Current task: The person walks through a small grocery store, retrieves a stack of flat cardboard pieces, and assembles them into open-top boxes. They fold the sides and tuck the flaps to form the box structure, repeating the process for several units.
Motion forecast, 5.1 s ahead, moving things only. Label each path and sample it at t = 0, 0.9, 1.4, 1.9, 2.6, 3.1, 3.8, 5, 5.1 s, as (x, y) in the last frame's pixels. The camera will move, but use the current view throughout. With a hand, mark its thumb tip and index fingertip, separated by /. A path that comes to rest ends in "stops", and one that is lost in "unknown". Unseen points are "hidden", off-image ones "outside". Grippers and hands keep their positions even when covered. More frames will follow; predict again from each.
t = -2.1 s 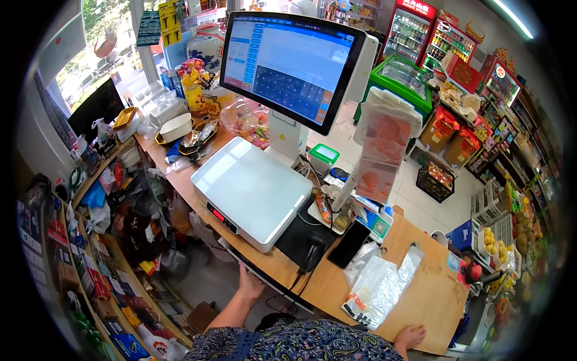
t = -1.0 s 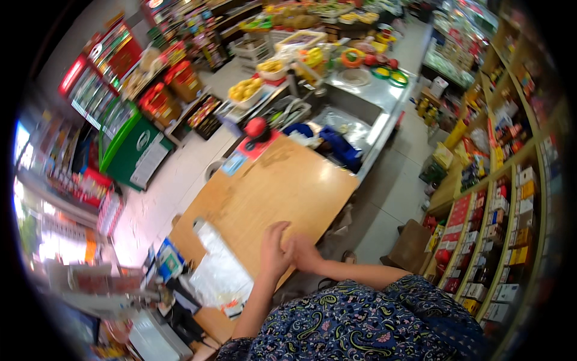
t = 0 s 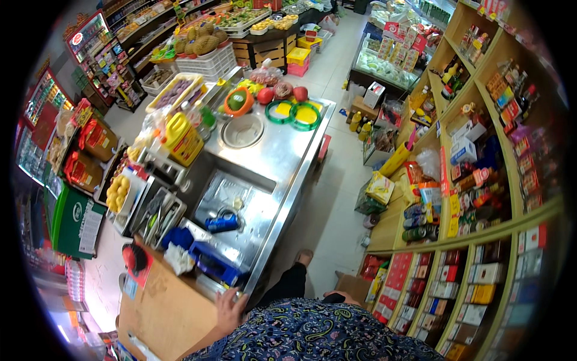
left hand: (248, 312)/(244, 296) (341, 124)/(345, 116) (348, 75)/(349, 69) (331, 63)/(332, 62) (311, 32)/(312, 33) (324, 22)/(325, 23) (345, 16)/(346, 16) outside outside
right hand: (329, 301)/(325, 294) (388, 189)/(386, 191) (401, 137)/(403, 141) (364, 88)/(366, 91) (354, 64)/(356, 68) (356, 60)/(358, 64) (364, 38)/(366, 41) (371, 23)/(371, 24) (371, 22)/(371, 24)

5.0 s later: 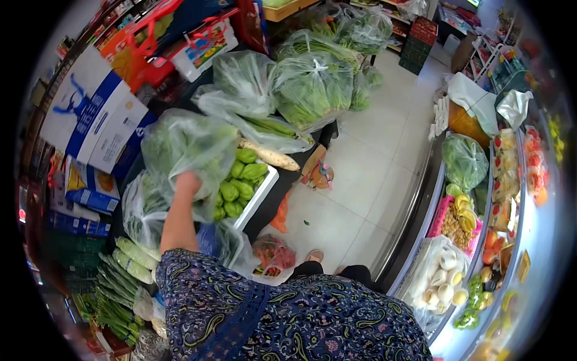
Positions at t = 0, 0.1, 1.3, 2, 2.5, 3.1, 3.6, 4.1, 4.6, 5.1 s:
clear plastic bag of leafy greens: (189, 152) (187, 154) (312, 31) hidden hidden hidden hidden hidden hidden hidden
left hand: (208, 178)/(205, 169) (196, 181)/(189, 174) (380, 47)/(379, 47) (381, 85)/(379, 87) (390, 67)/(389, 69) (427, 38)/(425, 36) (429, 42)/(427, 44) (438, 36)/(437, 37) stops
right hand: (384, 306)/(383, 307) (386, 302)/(385, 304) (444, 177)/(444, 181) (442, 89)/(441, 92) (451, 102)/(451, 106) (454, 93)/(454, 96) (464, 72)/(464, 74) (468, 69)/(469, 72) (463, 50)/(462, 52) (460, 48)/(460, 50)

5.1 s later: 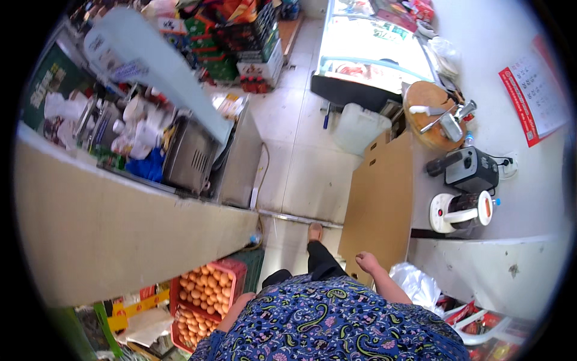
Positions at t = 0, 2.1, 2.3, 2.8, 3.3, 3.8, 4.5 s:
left hand: (257, 296)/(256, 295) (281, 182)/(282, 185) (277, 157)/(277, 160) (274, 144)/(277, 150) (254, 84)/(253, 87) (216, 85)/(217, 89) (158, 82)/(159, 85)
right hand: (356, 258)/(356, 258) (363, 130)/(365, 133) (359, 121)/(359, 124) (305, 84)/(304, 85) (267, 56)/(265, 58) (205, 61)/(205, 64) (180, 55)/(181, 57)

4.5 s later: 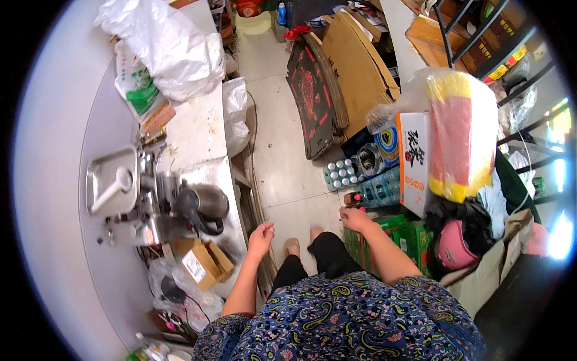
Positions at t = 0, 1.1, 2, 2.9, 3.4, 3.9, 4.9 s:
left hand: (271, 230)/(270, 227) (326, 114)/(322, 118) (328, 120)/(321, 120) stops
right hand: (343, 220)/(344, 216) (325, 131)/(333, 120) (319, 133)/(324, 124) (321, 128)/(333, 122) (322, 130)/(332, 122) (320, 128)/(326, 122) (323, 127)/(332, 121)

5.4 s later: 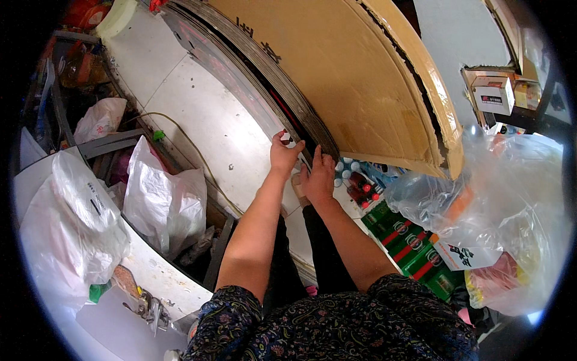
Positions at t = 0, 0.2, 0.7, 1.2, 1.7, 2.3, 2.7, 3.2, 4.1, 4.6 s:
stack of flat cardboard box blanks: (243, 83) (244, 83) (245, 84) (245, 83) (245, 83) (245, 85) (247, 84) (245, 90) (242, 150) (250, 191)
left hand: (305, 142)/(284, 133) (305, 143)/(284, 133) (304, 143)/(284, 134) (306, 141)/(285, 134) (305, 142)/(284, 135) (306, 144)/(284, 135) (307, 143)/(285, 135) (298, 147)/(278, 140) (221, 145)/(217, 144) (217, 178)/(212, 170)
right hand: (304, 166)/(320, 147) (303, 168)/(319, 148) (308, 167)/(320, 148) (305, 171)/(314, 153) (308, 167)/(321, 148) (310, 167)/(322, 149) (310, 169)/(319, 151) (298, 175)/(309, 158) (301, 253)/(302, 227) (306, 286)/(310, 266)

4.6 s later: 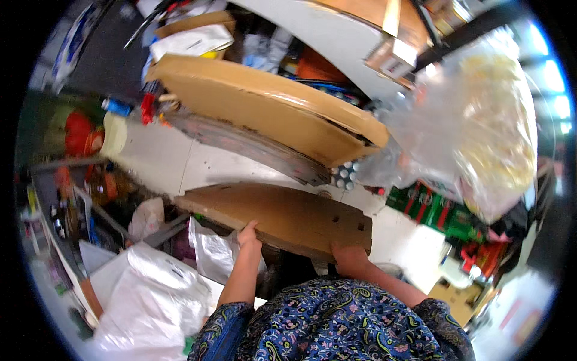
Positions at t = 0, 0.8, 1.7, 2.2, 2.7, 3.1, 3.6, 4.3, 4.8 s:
stack of flat cardboard box blanks: (279, 219) (425, 290) (468, 311) (477, 319) (463, 338) (453, 355) outside outside outside
left hand: (256, 221)/(251, 219) (372, 279)/(379, 260) (452, 273)/(450, 276) (470, 285)/(467, 290) (465, 305)/(460, 310) (461, 322)/(458, 324) (459, 331)/(455, 333) (432, 353)/(429, 355) outside
right hand: (339, 263)/(337, 250) (428, 321)/(429, 316) (477, 326)/(478, 323) (485, 330)/(486, 329) (476, 342)/(475, 342) (467, 356)/(467, 355) outside outside outside

